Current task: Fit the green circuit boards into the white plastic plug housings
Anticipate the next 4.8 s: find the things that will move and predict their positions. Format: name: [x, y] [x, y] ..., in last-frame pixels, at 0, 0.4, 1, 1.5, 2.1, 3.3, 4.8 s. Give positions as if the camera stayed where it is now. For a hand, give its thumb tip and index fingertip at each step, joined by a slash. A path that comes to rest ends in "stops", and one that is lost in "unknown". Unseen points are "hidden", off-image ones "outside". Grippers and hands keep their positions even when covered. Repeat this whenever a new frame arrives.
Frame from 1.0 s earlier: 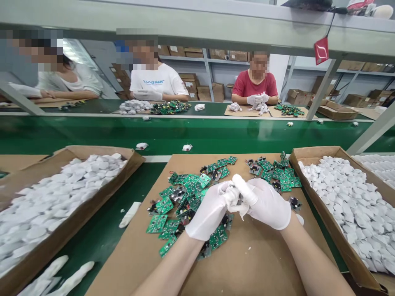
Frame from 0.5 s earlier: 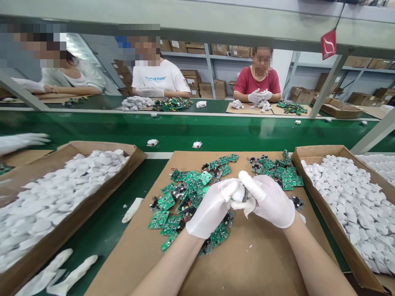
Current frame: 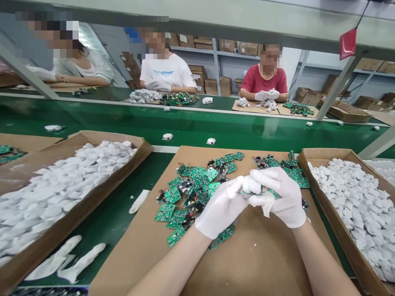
green circuit board: [246, 192] [247, 195] [244, 194] [242, 194] [248, 194] [248, 205] [243, 188]
white plastic plug housing: [252, 185] [252, 187] [252, 188] [247, 186] [252, 188] [253, 197] [251, 191]
left hand: [245, 176]/[246, 196] [246, 179]/[255, 200] [248, 177]/[247, 197] [241, 176]/[244, 194] [243, 177]/[252, 196] [246, 185]/[244, 206] [248, 196]/[245, 172]
right hand: [250, 196]/[248, 171] [251, 187]/[249, 176] [249, 190]/[248, 178] [245, 190]/[243, 163] [251, 191]/[240, 172] [242, 210]/[243, 173] [255, 210]/[251, 177]

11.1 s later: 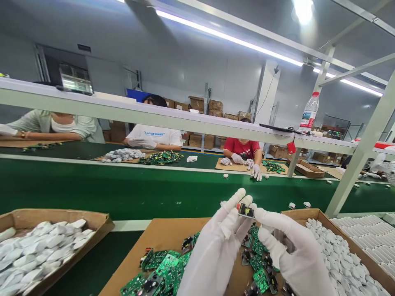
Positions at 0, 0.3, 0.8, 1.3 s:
green circuit board: [246, 212] [256, 213] [262, 222] [260, 230]
left hand: [235, 204]/[241, 190] [246, 207]/[254, 197] [259, 234]/[257, 200] [253, 214]/[249, 209]
right hand: [260, 233]/[254, 217] [269, 216]/[262, 202] [269, 224]/[258, 208] [269, 229]/[255, 217]

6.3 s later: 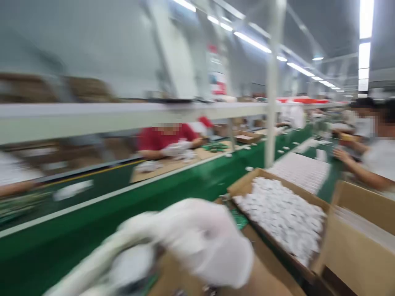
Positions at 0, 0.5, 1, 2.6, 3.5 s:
white plastic plug housing: hidden outside outside outside [85, 291]

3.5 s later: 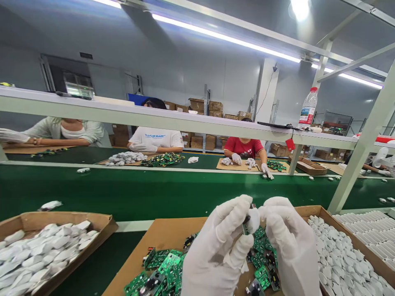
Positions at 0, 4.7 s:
white plastic plug housing: [254, 220] [270, 248]
left hand: [248, 232]/[246, 207] [274, 243]/[272, 223]
right hand: [267, 212]/[258, 217] [272, 231]/[268, 239]

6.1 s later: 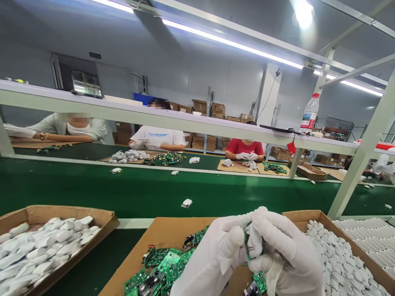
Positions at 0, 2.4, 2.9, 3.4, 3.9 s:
green circuit board: [248, 242] hidden [257, 229] [250, 230] [248, 249]
white plastic plug housing: [255, 241] [265, 221] [266, 225] [260, 228] [257, 238]
right hand: [250, 220]/[244, 250] [280, 223]/[281, 204] [267, 234]/[277, 223] [260, 237]/[266, 223] [264, 257]/[259, 230]

